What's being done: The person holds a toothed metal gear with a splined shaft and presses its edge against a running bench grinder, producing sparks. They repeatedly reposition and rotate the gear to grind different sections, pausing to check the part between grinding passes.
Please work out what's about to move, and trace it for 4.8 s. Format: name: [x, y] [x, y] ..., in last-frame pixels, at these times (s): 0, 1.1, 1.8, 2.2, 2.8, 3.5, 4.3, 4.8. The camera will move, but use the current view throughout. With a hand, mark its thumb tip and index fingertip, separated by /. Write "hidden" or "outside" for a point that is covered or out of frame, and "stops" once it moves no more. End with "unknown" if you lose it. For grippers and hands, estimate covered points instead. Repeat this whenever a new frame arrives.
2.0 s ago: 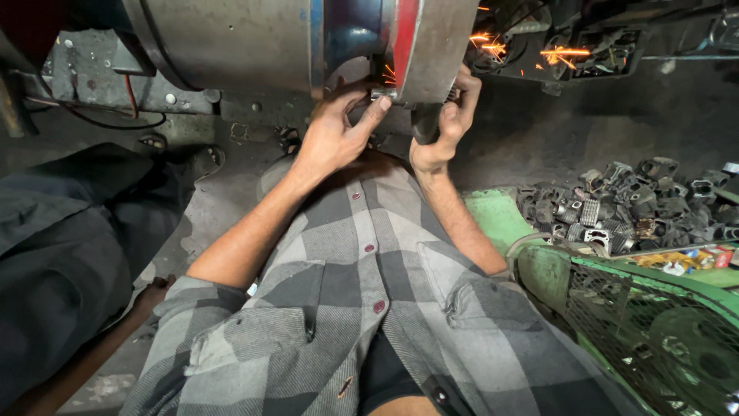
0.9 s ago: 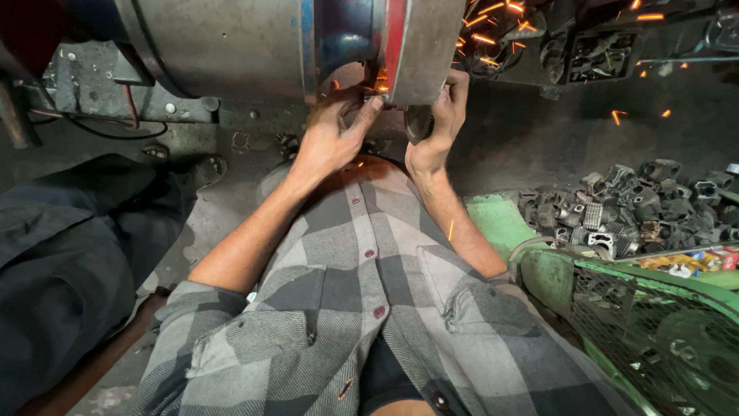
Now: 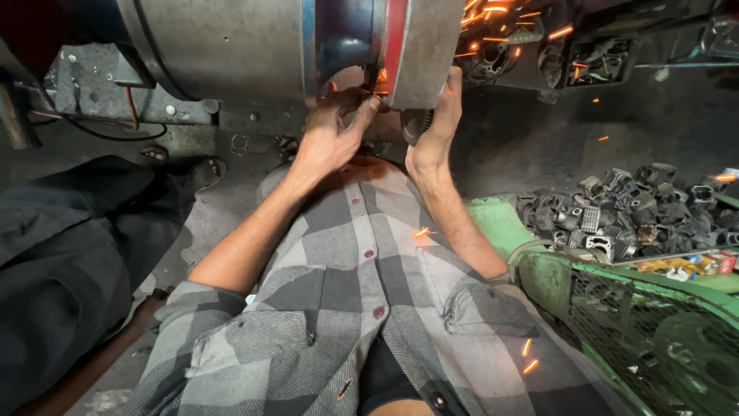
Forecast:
toothed metal gear with splined shaft: [415, 116] [423, 121] [421, 117] [420, 117] [419, 116] [417, 115] [416, 116] [428, 145]
left hand: [375, 101]/[372, 92] [383, 134]/[375, 117] [378, 110]/[375, 99] [379, 108]/[374, 101] [375, 106]/[373, 96] [378, 104]/[374, 98] [378, 100]/[375, 96] [388, 160]/[390, 144]
right hand: [445, 82]/[426, 79] [452, 124]/[449, 80] [451, 95]/[443, 68] [453, 86]/[439, 67] [451, 84]/[435, 65] [454, 77]/[436, 65] [457, 70]/[433, 60] [450, 164]/[450, 124]

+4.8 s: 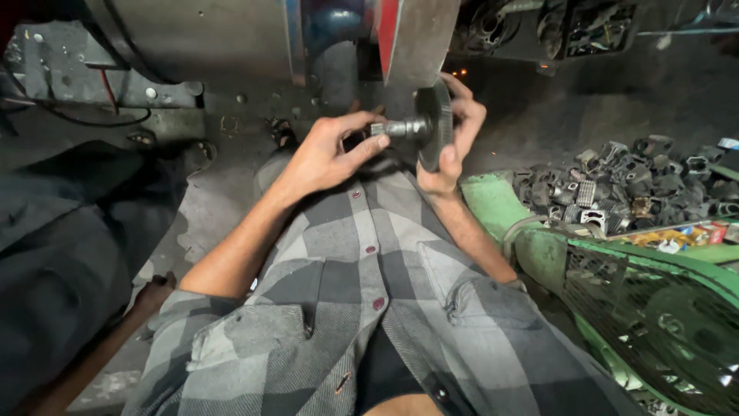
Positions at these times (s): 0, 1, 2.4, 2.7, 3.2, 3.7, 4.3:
toothed metal gear with splined shaft: [425, 126] [417, 96] [414, 96] [415, 94] [411, 93] [415, 106] [417, 100]
left hand: [384, 142]/[385, 125] [376, 92]/[354, 79] [374, 82]/[360, 94] [373, 81]/[348, 107] [374, 77]/[366, 79] [373, 117]/[366, 102] [378, 100]/[367, 82]
right hand: [448, 146]/[447, 103] [451, 81]/[442, 65] [452, 54]/[429, 50] [453, 51]/[428, 40] [453, 43]/[421, 36] [447, 99]/[434, 79] [451, 94]/[447, 70]

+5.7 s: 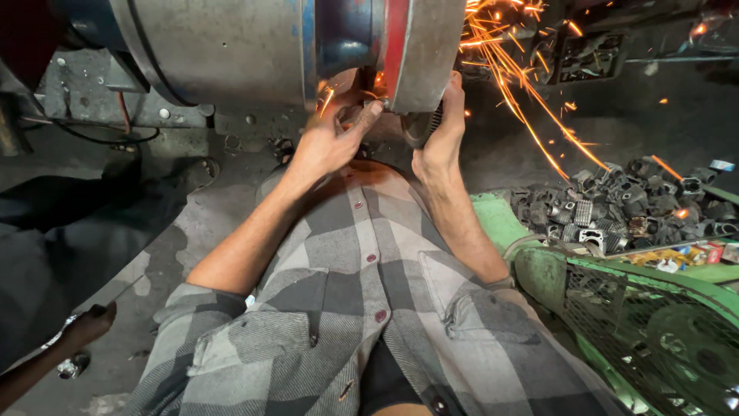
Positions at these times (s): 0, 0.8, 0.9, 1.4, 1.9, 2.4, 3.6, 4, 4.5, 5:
toothed metal gear with splined shaft: [418, 120] [414, 116] [413, 115] [419, 144] [418, 116] [420, 115] [415, 116] [415, 115] [414, 118] [420, 134]
left hand: [378, 107]/[375, 99] [377, 98]/[372, 97] [375, 98]/[369, 94] [381, 155]/[380, 133] [381, 116]/[361, 98] [379, 111]/[373, 99] [374, 102]/[369, 102] [376, 96]/[372, 100] [378, 117]/[367, 115] [382, 143]/[380, 123]
right hand: [454, 77]/[432, 79] [452, 58]/[422, 63] [448, 53]/[418, 56] [441, 162]/[444, 132] [448, 113]/[445, 92] [448, 101]/[439, 85] [450, 74]/[422, 64] [449, 62]/[418, 66] [449, 84]/[421, 75] [439, 155]/[447, 123]

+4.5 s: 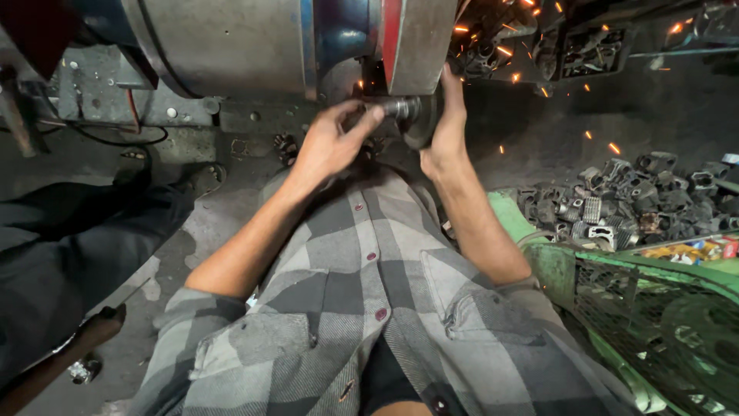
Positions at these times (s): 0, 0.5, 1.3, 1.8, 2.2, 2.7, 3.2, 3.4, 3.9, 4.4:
toothed metal gear with splined shaft: [416, 111] [421, 125] [420, 105] [420, 109] [417, 108] [414, 105] [419, 132] [418, 112] [419, 104] [419, 105]
left hand: [380, 111]/[369, 110] [384, 135]/[382, 116] [383, 101]/[370, 89] [381, 97]/[364, 108] [382, 89]/[379, 92] [382, 85]/[373, 90] [382, 137]/[383, 121] [385, 115]/[376, 98] [384, 99]/[372, 95] [386, 93]/[380, 88]
right hand: [450, 76]/[421, 68] [440, 144]/[448, 114] [450, 80]/[442, 77] [450, 68]/[431, 71] [451, 60]/[421, 59] [443, 38]/[416, 41] [432, 157]/[441, 124] [441, 121]/[444, 96] [447, 88]/[442, 74] [449, 74]/[432, 77]

